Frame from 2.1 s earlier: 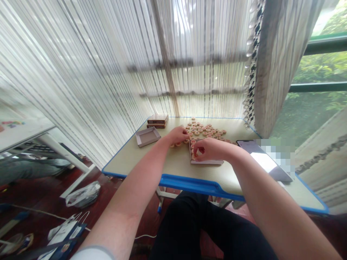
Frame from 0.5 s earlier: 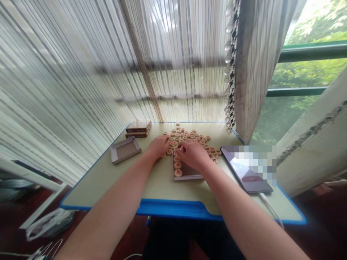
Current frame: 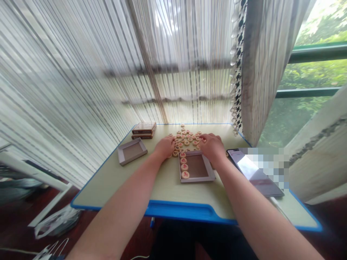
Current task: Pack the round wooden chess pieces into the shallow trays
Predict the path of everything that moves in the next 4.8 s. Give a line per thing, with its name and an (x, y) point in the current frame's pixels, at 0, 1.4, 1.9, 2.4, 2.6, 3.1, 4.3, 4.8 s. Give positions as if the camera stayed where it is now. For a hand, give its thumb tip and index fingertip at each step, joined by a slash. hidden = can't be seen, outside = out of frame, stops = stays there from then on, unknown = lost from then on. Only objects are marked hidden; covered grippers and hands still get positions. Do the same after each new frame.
left hand: (175, 141)/(176, 139) (174, 141)/(176, 141) (175, 142)/(177, 141) (174, 142)/(176, 141) (173, 141)/(176, 140) (164, 142)/(169, 136) (161, 141)/(164, 137) (169, 141)/(172, 140)
right hand: (202, 140)/(200, 138) (193, 157)/(193, 153) (190, 157)/(189, 157) (189, 156)/(188, 156) (189, 156)/(189, 155) (192, 151)/(191, 149) (171, 137)/(174, 135) (193, 155)/(193, 151)

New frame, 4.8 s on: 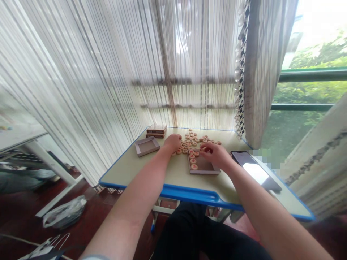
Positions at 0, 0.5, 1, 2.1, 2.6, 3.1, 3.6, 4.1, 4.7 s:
round wooden chess piece: hidden hidden hidden hidden hidden hidden hidden (196, 138) (204, 159)
left hand: (180, 140)/(182, 140) (178, 140)/(180, 137) (174, 142)/(178, 140) (187, 142)/(186, 144) stops
right hand: (202, 151)/(201, 148) (202, 160)/(203, 158) (211, 147)/(212, 147) (208, 141)/(207, 141) (196, 136)/(197, 136) (199, 139)/(200, 139) (194, 138)/(195, 138) (196, 138)/(196, 139) (202, 163)/(205, 161)

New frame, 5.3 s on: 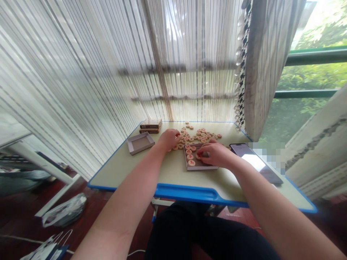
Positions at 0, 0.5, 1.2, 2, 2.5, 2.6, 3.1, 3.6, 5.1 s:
round wooden chess piece: (198, 155) (194, 147) stops
round wooden chess piece: hidden hidden hidden (183, 131) (183, 127) (191, 130) (200, 155) (196, 156) (195, 154)
left hand: (182, 137)/(180, 136) (181, 139)/(185, 140) (178, 137)/(180, 135) (176, 137)/(175, 138) (174, 135)/(174, 136) (174, 132)/(173, 134) (183, 136)/(178, 139) (182, 138)/(178, 142) (169, 136)/(173, 133)
right hand: (201, 158)/(197, 155) (195, 148)/(196, 146) (195, 146)/(195, 142) (183, 130)/(185, 128) (185, 126)/(188, 128) (190, 130)/(193, 131) (201, 157)/(202, 155) (199, 159)/(199, 157) (215, 133)/(210, 128)

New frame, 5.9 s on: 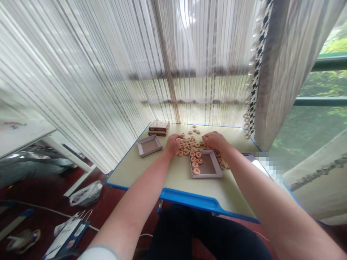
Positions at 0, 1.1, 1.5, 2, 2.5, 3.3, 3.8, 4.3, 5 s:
round wooden chess piece: hidden (203, 131) (207, 162) (207, 163) (201, 161) stops
left hand: (178, 140)/(183, 139) (179, 141)/(183, 140) (185, 145)/(187, 145) (188, 148)/(190, 147) (188, 148)/(189, 148) (187, 149)/(189, 149) (187, 149)/(189, 149) (186, 148)/(188, 148) (184, 146)/(185, 146)
right hand: (203, 138)/(203, 139) (203, 134)/(204, 132) (207, 162)/(208, 162) (208, 165)/(207, 161) (201, 163)/(199, 161) (203, 159)/(200, 156) (201, 154)/(197, 152) (203, 164)/(204, 159) (219, 150)/(214, 147)

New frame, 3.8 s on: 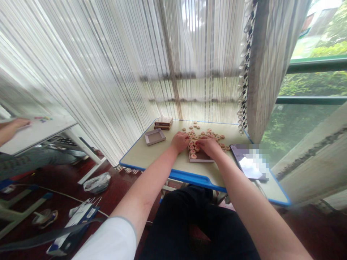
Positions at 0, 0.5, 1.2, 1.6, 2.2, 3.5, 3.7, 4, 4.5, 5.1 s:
round wooden chess piece: hidden hidden hidden hidden (209, 139) (204, 151) (203, 151) (201, 154) (199, 154) (199, 154)
left hand: (187, 139)/(189, 140) (186, 138)/(188, 139) (185, 137)/(186, 138) (184, 134)/(185, 134) (183, 133)/(184, 134) (184, 135)/(186, 135) (182, 135)/(184, 135) stops
right hand: (198, 143)/(196, 142) (200, 151)/(201, 147) (215, 141)/(211, 138) (207, 135)/(206, 133) (206, 140)/(209, 138) (203, 151)/(202, 149) (203, 153)/(202, 150) (201, 156)/(204, 154) (200, 155)/(199, 155) (199, 154)/(199, 153)

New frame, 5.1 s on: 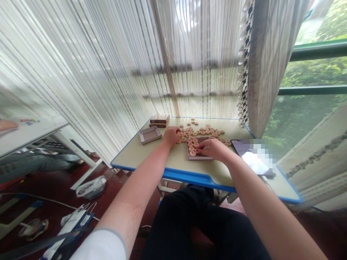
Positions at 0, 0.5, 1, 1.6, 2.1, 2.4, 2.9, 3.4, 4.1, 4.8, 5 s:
round wooden chess piece: hidden hidden (190, 131) (196, 132) (198, 149) stops
right hand: (198, 151)/(198, 150) (191, 132)/(190, 131) (190, 133)/(189, 133) (195, 133)/(194, 130) (198, 152)/(197, 149) (197, 152)/(196, 150) (198, 149)/(197, 148) (203, 145)/(201, 145) (207, 142)/(203, 139) (202, 140)/(202, 137) (205, 148)/(205, 146)

